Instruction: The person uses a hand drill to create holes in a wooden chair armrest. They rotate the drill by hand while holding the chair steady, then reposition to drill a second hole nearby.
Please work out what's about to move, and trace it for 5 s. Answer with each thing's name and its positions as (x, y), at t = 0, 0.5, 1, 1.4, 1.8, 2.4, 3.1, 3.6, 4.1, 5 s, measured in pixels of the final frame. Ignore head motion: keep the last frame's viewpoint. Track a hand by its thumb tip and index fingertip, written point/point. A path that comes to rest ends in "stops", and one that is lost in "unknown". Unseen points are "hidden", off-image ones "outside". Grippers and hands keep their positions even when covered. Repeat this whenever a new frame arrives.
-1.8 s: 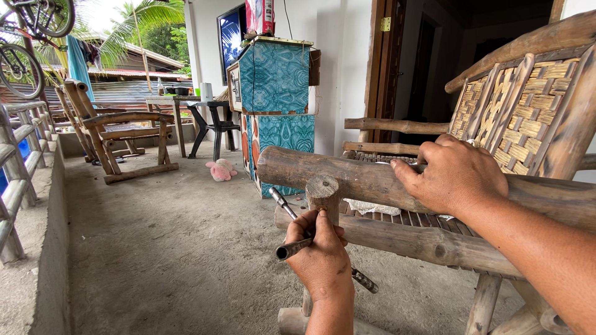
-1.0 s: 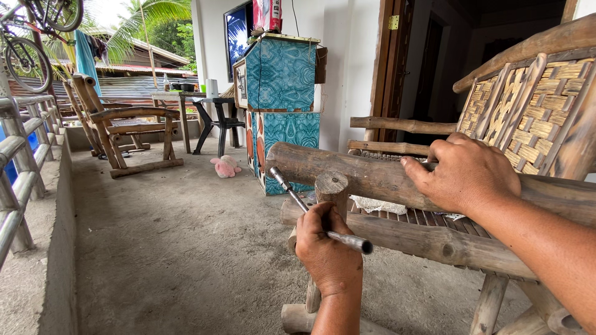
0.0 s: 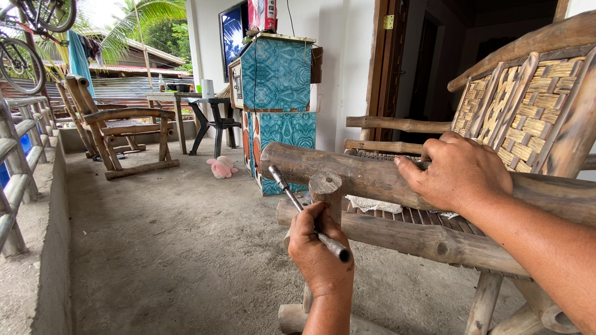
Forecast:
three-way metal socket wrench: (313, 227) (311, 228) (314, 231) (314, 232) (311, 227) (312, 227) (314, 231) (314, 229) (304, 220) (293, 281)
left hand: (322, 212)/(324, 202) (323, 212)/(323, 205) (324, 208)/(325, 205) (324, 208)/(326, 209) (322, 210)/(324, 210) (324, 208)/(325, 208) (324, 208)/(325, 206) (323, 209)/(324, 206) (321, 215)/(319, 215) (303, 257)/(304, 247)

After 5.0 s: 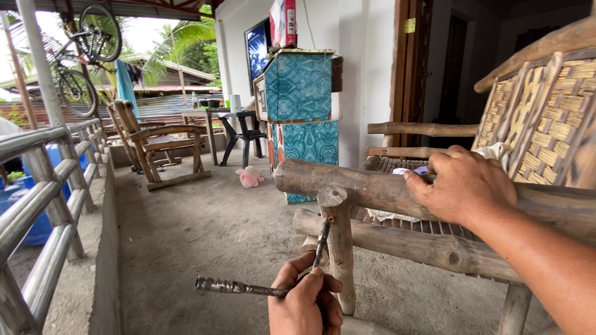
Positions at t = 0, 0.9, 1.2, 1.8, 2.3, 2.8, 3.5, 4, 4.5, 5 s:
three-way metal socket wrench: (305, 288) (311, 298) (311, 299) (310, 301) (308, 301) (309, 302) (309, 307) (315, 305) (383, 314) outside
left hand: (313, 267)/(316, 256) (313, 275)/(316, 264) (312, 274)/(315, 264) (311, 275)/(323, 262) (307, 270)/(317, 267) (312, 270)/(323, 264) (307, 285)/(320, 262) (318, 283)/(327, 261) (391, 297)/(400, 282) outside
right hand: (409, 180)/(434, 179) (411, 182)/(438, 178) (410, 181)/(436, 175) (410, 182)/(437, 175) (410, 183)/(437, 178) (411, 183)/(438, 181) (410, 186)/(432, 182) (376, 199)/(372, 213) (450, 222)/(425, 240) (530, 295)/(507, 311)

